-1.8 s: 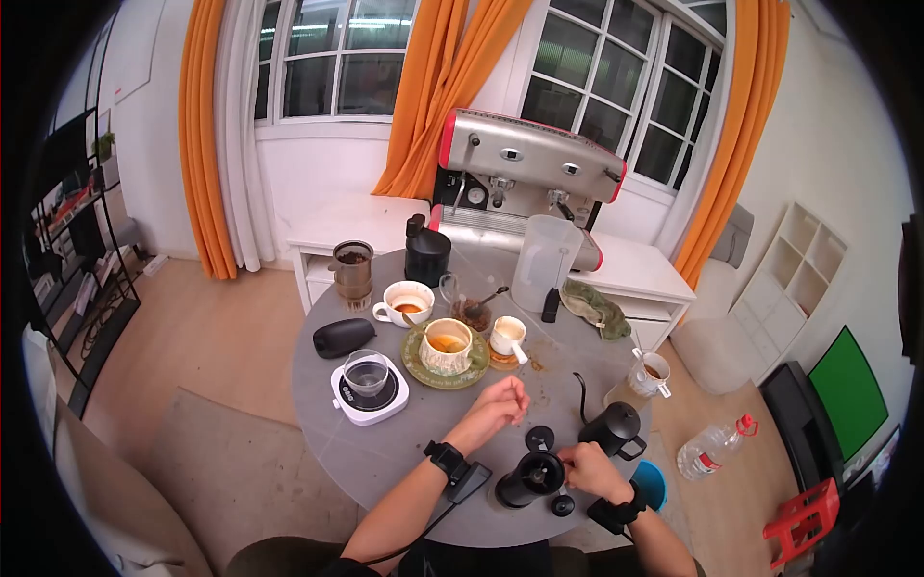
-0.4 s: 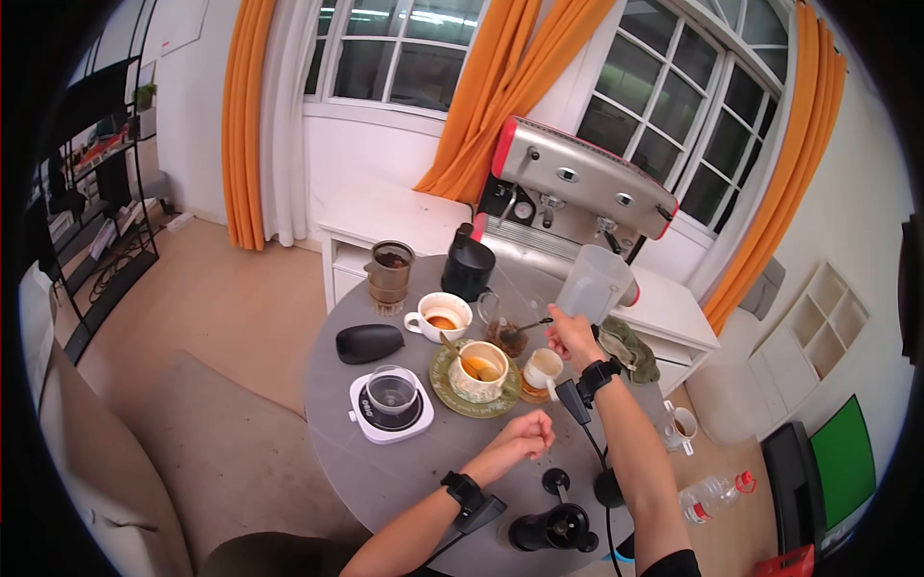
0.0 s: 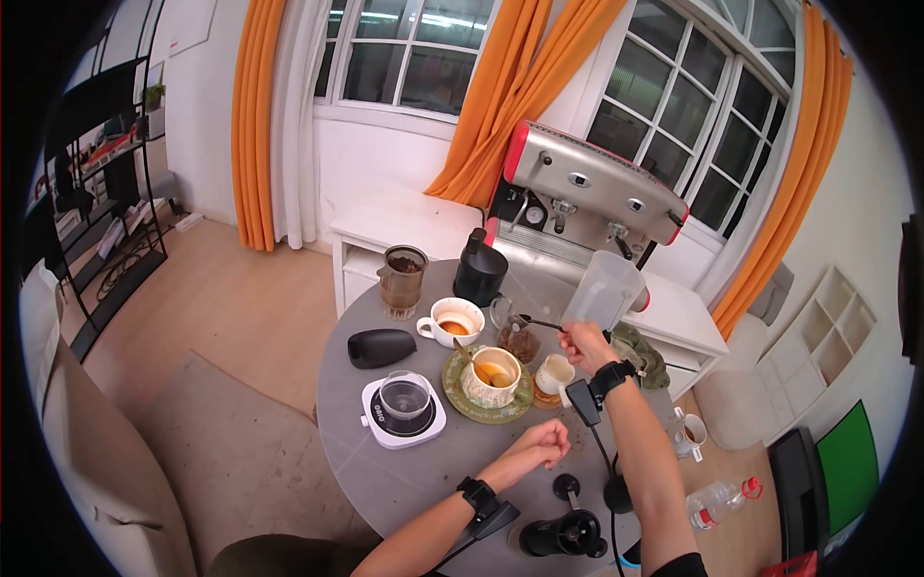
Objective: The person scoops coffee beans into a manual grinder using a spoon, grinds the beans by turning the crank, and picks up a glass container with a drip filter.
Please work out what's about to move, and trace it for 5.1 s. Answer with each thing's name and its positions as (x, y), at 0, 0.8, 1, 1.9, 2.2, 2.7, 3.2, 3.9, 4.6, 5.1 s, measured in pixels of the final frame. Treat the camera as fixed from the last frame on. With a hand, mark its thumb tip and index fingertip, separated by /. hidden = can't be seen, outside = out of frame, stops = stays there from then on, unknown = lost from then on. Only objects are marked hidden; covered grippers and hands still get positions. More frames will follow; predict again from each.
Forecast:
black long-handled spoon: (546, 325) (629, 513) (621, 535) (556, 322) (544, 331) stops
grinder lid with crank handle: (570, 496) (570, 496) (570, 496) (570, 496) (570, 496) (570, 496) (576, 499) (622, 535) (594, 547) (590, 546)
left hand: (558, 457)/(562, 443) (559, 455)/(561, 443) (558, 457)/(563, 444) (558, 457)/(561, 443) (558, 457)/(561, 443) (560, 462)/(565, 446) (564, 463)/(568, 446) (562, 462)/(567, 446) (561, 462)/(565, 446) (584, 540)/(596, 516)
right hand: (564, 322)/(563, 335) (671, 520)/(660, 535) (665, 540)/(662, 544) (577, 315)/(567, 332) (582, 322)/(569, 340) (655, 473)/(646, 482) (578, 515)/(586, 515) (619, 558)/(623, 561) (593, 568)/(597, 571) (590, 564)/(591, 572)

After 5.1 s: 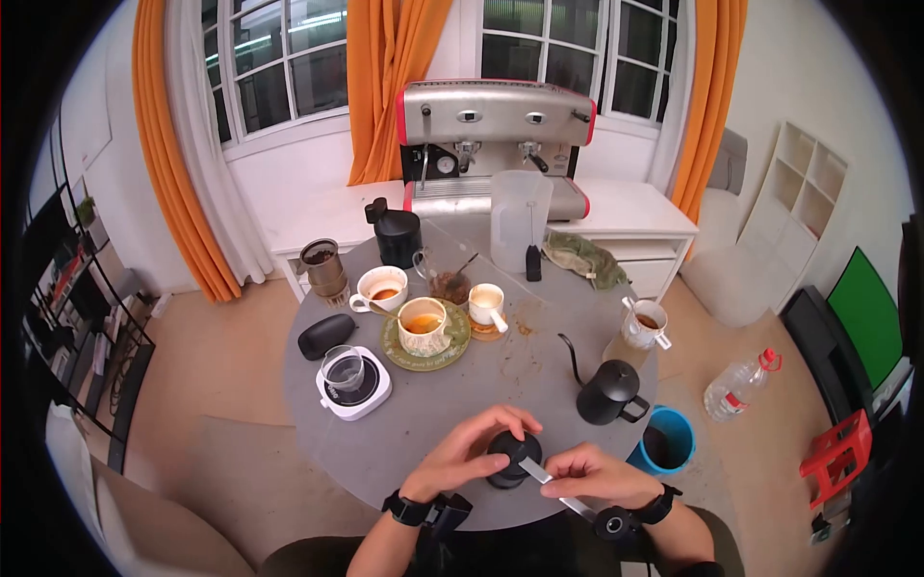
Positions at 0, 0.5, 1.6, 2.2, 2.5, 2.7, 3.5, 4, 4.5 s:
grinder lid with crank handle: (536, 470) (540, 472) (484, 432) (529, 498) (544, 444) (528, 418) (535, 484) (502, 421) (515, 468)
left hand: (511, 464)/(521, 436) (517, 472)/(519, 440) (526, 484)/(532, 458) (534, 487)/(532, 459) (526, 486)/(531, 455) stops
right hand: (541, 490)/(551, 499) (609, 545)/(604, 509) (415, 406)/(408, 385) outside/(537, 573) (616, 432)/(603, 411) (543, 373)/(540, 355) (606, 557)/(576, 546) (482, 371)/(479, 352) outside

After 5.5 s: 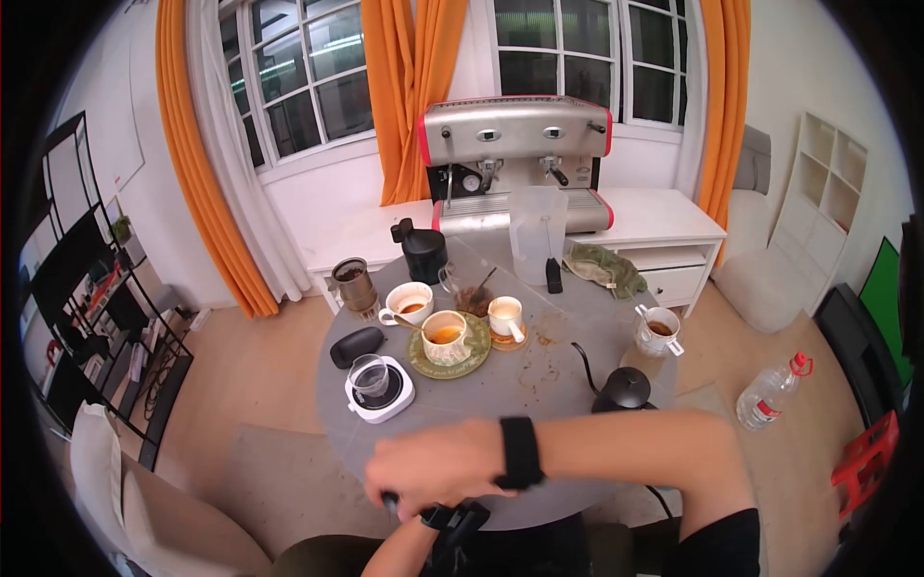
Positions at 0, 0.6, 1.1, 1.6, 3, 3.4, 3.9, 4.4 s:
black manual grinder body: hidden (512, 459) (514, 458) (514, 434) (507, 469) stops
grinder lid with crank handle: (391, 499) (512, 488) (506, 484) (523, 464) (507, 488) stops
clear grinder catch cup: hidden hidden (522, 483) (540, 459) (697, 357) (682, 304) (666, 307) (571, 434)
left hand: (510, 479)/(516, 458) (523, 488)/(532, 456) (528, 495)/(543, 458) (551, 456)/(541, 416) (469, 463)/(497, 396) (484, 407)/(488, 373) (487, 407)/(491, 380) (496, 410)/(499, 385)
right hand: (415, 515)/(391, 498) (571, 525)/(551, 455) (530, 503)/(513, 463) (507, 470)/(546, 442) (669, 374)/(702, 329) (693, 317)/(682, 285) (669, 318)/(664, 285) (551, 457)/(568, 413)

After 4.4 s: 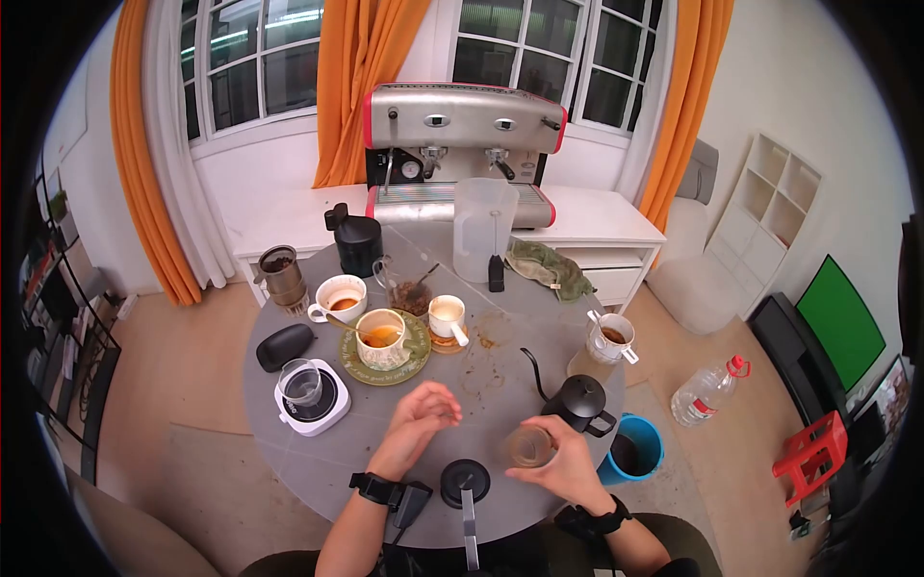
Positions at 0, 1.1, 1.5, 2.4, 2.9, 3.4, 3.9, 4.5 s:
black gooseneck kettle: (576, 404) (576, 404) (575, 408) (692, 366) (693, 367) (691, 367) (692, 361) (593, 404)
right hand: (510, 471)/(525, 425) (603, 424)/(622, 409) (604, 417)/(606, 424) (725, 358)/(724, 372) (723, 356)/(725, 371) (720, 356)/(723, 370) (726, 354)/(727, 373) (634, 411)/(633, 425)

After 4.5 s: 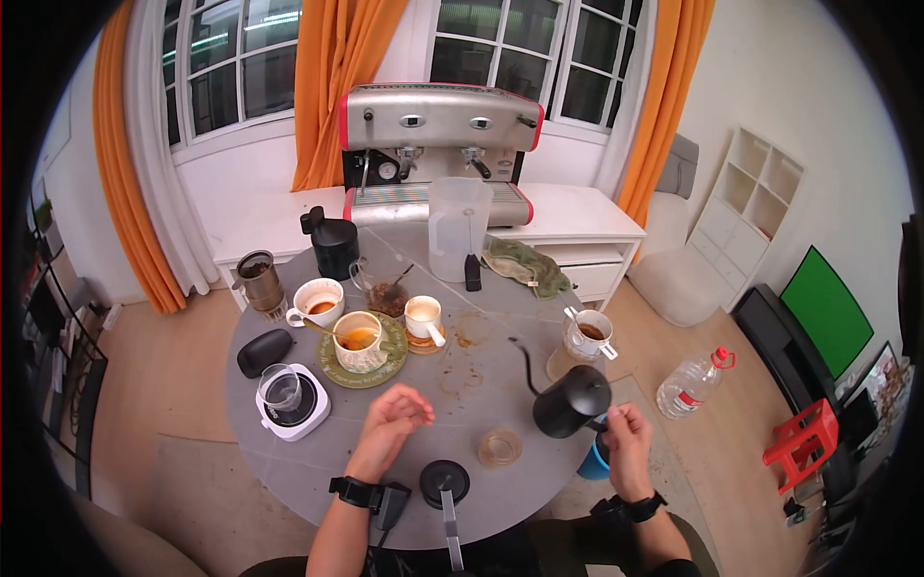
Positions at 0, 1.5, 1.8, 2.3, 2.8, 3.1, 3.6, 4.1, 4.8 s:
black gooseneck kettle: (572, 401) (541, 408) stops
clear glass container: (572, 361) (574, 357) (545, 328) (423, 337) (426, 282) (413, 243) (406, 276) (410, 285) (426, 276)
white drip filter with holder: (589, 333) (591, 328) (560, 282) (418, 280) (285, 251) (279, 264) (274, 270) (287, 271) (335, 239)
left hand: (414, 430)/(420, 403) (410, 430)/(414, 401) (453, 370)/(435, 317) (457, 316)/(376, 244) (337, 278)/(252, 227) (327, 289)/(252, 243) (324, 293)/(254, 249) (336, 296)/(267, 246) (386, 273)/(315, 207)
right hand: (613, 407)/(613, 421) (561, 367)/(576, 334) (529, 337)/(544, 290) (402, 349)/(416, 296) (427, 305)/(446, 249) (425, 271)/(433, 218) (441, 296)/(423, 255) (441, 287)/(421, 270) (429, 299)/(442, 250)

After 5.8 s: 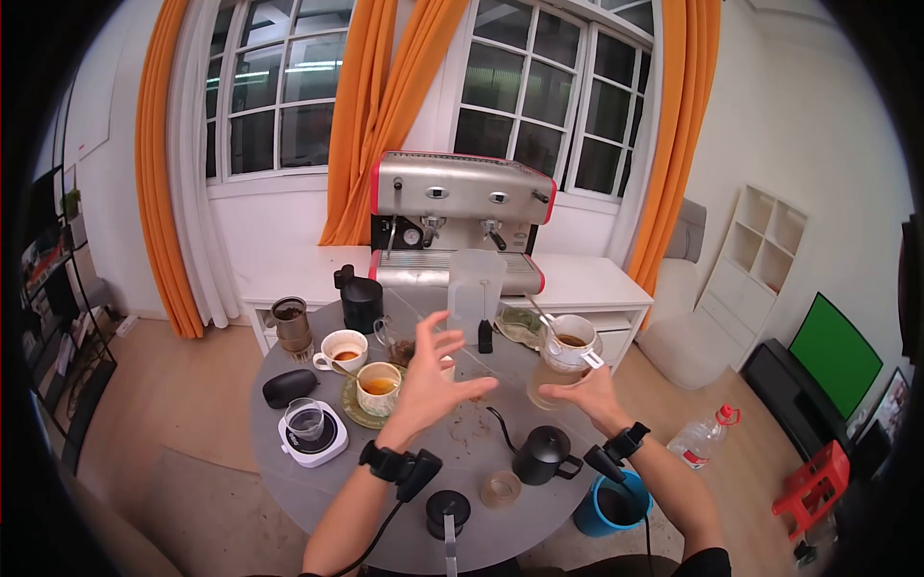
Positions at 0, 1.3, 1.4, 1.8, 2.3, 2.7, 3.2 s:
clear glass container: (556, 379) (539, 399) (539, 399) (539, 399) hidden hidden hidden
white drip filter with holder: (570, 342) (577, 387) stops
small white milk pitcher: (438, 371) (438, 371) (438, 371) (438, 371) (417, 342) (392, 348) (388, 357)
left hand: (492, 383)/(447, 317) (452, 437)/(453, 423) (448, 436)/(448, 422) stops
right hand: (542, 391)/(553, 357) (548, 371)/(550, 361) (490, 377)/(493, 382) (444, 379)/(444, 388) (430, 361)/(428, 366) (405, 370)/(404, 369) (404, 377)/(405, 371)

